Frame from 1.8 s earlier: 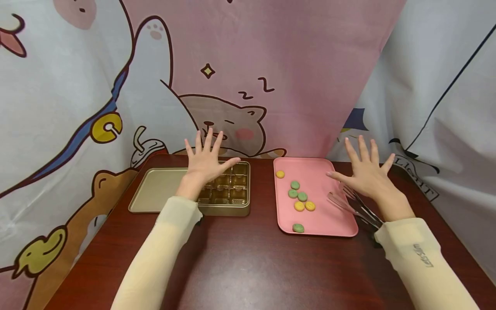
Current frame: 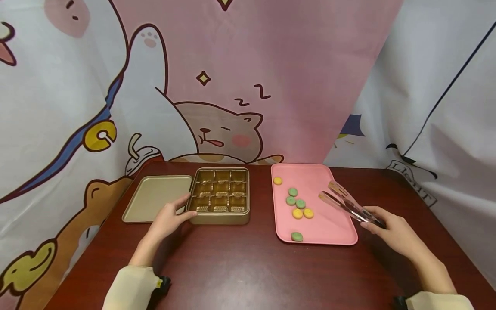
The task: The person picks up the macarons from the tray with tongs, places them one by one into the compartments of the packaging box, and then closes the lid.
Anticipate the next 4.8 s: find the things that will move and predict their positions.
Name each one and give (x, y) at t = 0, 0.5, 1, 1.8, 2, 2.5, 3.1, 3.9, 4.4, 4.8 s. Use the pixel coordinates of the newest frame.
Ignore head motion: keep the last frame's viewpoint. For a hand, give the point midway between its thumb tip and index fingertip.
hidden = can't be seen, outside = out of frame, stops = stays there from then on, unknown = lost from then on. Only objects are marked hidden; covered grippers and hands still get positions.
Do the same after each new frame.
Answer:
metal tongs: (351, 207) (333, 235) (324, 231) (325, 225) (325, 221) (316, 214) (298, 207) (277, 208) (274, 209) (277, 203)
green macaron: (297, 236) (297, 236) (292, 229) (298, 219) (299, 214) (290, 203) (274, 199) (252, 202) (249, 204) (244, 216)
right hand: (366, 217) (352, 241) (341, 239) (345, 231) (345, 227) (336, 220) (316, 213) (296, 215) (293, 215) (295, 209)

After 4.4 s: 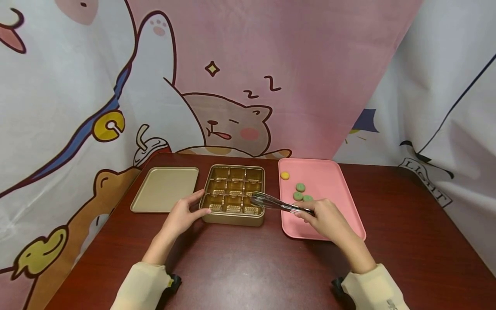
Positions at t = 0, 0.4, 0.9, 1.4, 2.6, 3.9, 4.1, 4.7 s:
metal tongs: (282, 205) (285, 200) (297, 192) (315, 190) (341, 204) (346, 219) stops
green macaron: (256, 199) (251, 211) stops
right hand: (300, 211) (303, 206) (315, 200) (333, 199) (360, 213) (364, 228) stops

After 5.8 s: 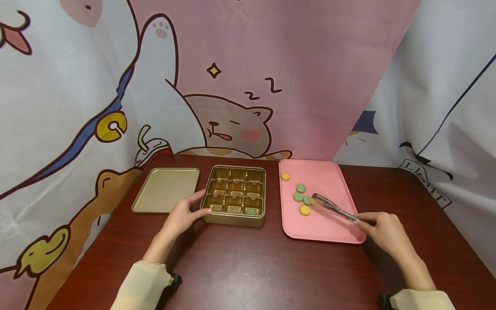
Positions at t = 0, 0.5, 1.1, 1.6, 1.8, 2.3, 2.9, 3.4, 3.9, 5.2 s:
metal tongs: (343, 213) (335, 206) (317, 197) (300, 193) (293, 193) (283, 193) (284, 191) (296, 189) (312, 192) (333, 212)
yellow macaron: (315, 200) (309, 193) (292, 187) (276, 184) (270, 183) (259, 185) (254, 196) stops
right hand: (361, 221) (353, 216) (334, 206) (316, 201) (310, 200) (298, 200) (300, 198) (313, 197) (329, 201) (352, 223)

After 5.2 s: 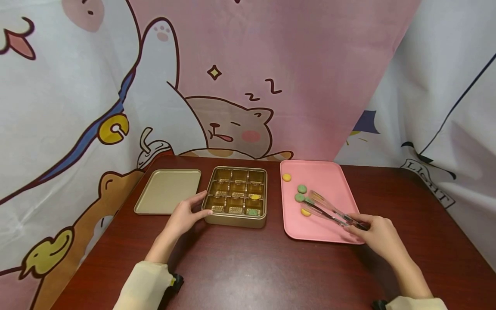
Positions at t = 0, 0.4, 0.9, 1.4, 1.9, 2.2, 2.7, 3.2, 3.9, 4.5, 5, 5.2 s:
metal tongs: (335, 213) (335, 218) (335, 221) (336, 220) (337, 220) (336, 217) (333, 211) (331, 203) (321, 191) (306, 185) (293, 182) (289, 181)
yellow macaron: (305, 211) (305, 211) (307, 209) (310, 209) (311, 208) (310, 204) (306, 198) (305, 190) (296, 181) (284, 175) (272, 172) (266, 172)
right hand: (353, 223) (353, 227) (353, 230) (356, 230) (357, 229) (355, 226) (351, 220) (350, 212) (339, 200) (325, 191) (308, 188) (303, 187)

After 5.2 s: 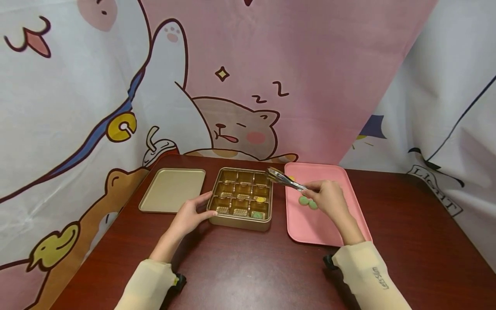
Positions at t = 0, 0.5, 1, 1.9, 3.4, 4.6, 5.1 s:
metal tongs: (294, 183) (288, 184) (296, 182) (309, 181) (312, 189) (311, 185) (302, 183)
yellow macaron: (271, 174) (266, 178) (263, 185) stops
yellow macaron: (291, 179) (291, 179) (291, 179) (291, 179) (293, 177) (290, 173) (282, 170)
right hand: (308, 190) (302, 190) (310, 189) (324, 188) (323, 194) (325, 190) (315, 188)

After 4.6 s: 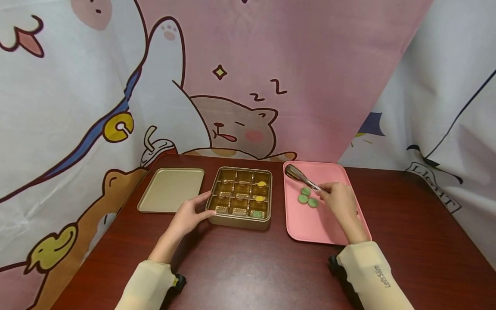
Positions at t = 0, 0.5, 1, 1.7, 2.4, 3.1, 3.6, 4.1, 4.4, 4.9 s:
metal tongs: (310, 183) (301, 182) (287, 180) (269, 182) (282, 179) (325, 189) (334, 201) stops
yellow macaron: (289, 171) (281, 169) (266, 167) (249, 171) (243, 183) stops
right hand: (324, 188) (314, 187) (298, 186) (280, 188) (294, 186) (340, 197) (352, 210) stops

